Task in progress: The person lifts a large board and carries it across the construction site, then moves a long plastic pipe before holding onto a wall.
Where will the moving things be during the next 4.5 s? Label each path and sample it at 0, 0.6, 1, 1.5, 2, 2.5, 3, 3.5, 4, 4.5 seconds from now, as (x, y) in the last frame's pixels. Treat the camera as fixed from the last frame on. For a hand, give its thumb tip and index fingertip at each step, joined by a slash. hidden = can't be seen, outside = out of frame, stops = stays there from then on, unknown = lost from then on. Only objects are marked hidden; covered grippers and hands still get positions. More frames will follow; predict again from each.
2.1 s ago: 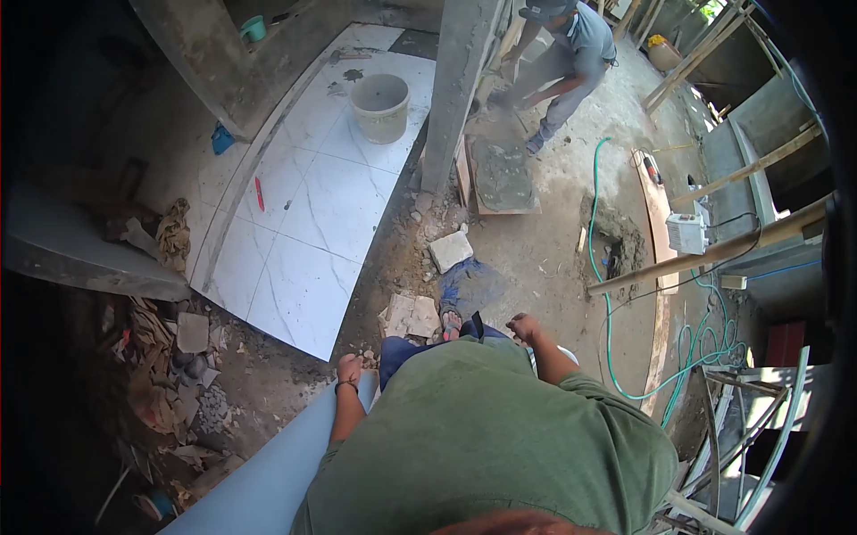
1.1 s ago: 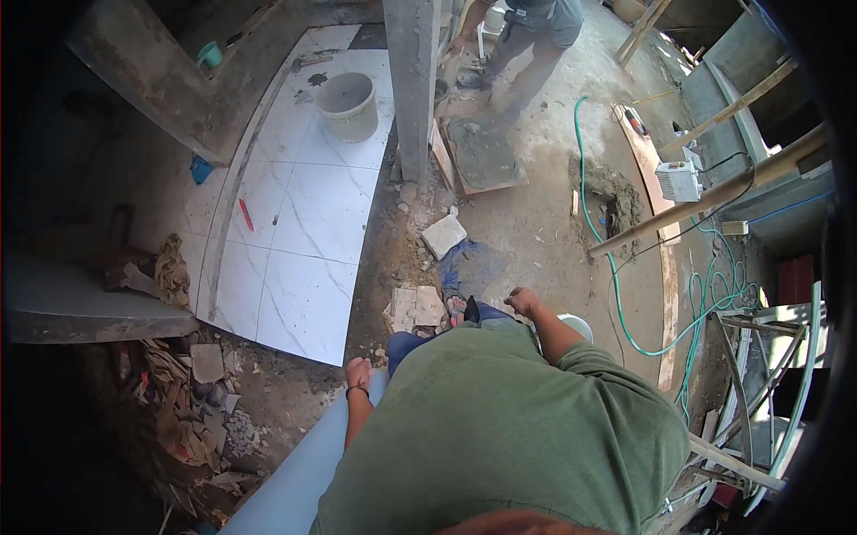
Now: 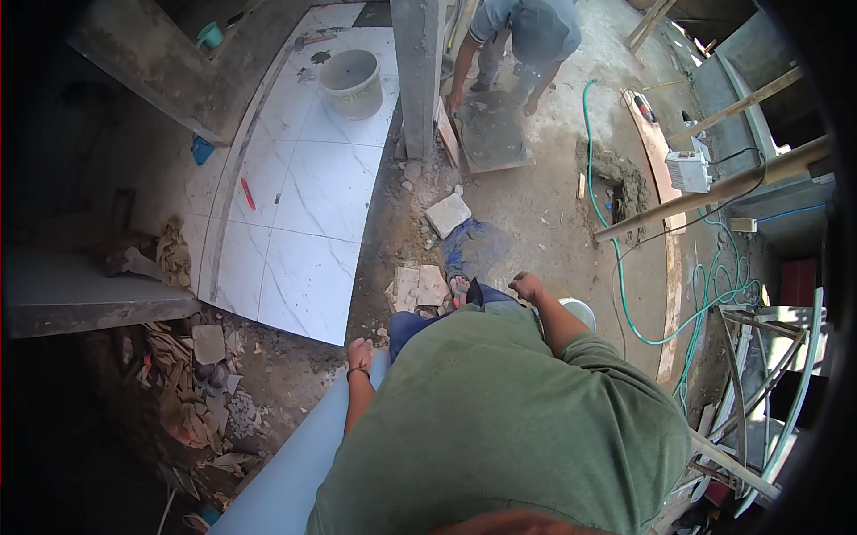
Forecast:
left hand: (370, 341)/(365, 339) (370, 340)/(364, 338) (371, 341)/(363, 338) (368, 339)/(369, 344) (368, 338)/(369, 344) (371, 344)/(373, 346) (377, 335)/(370, 331) outside outside outside
right hand: (510, 285)/(515, 282) (509, 286)/(513, 284) (509, 286)/(512, 283) (509, 286)/(511, 283) (508, 286)/(511, 283) (499, 248)/(502, 246) outside (185, 85)/(194, 61) stops

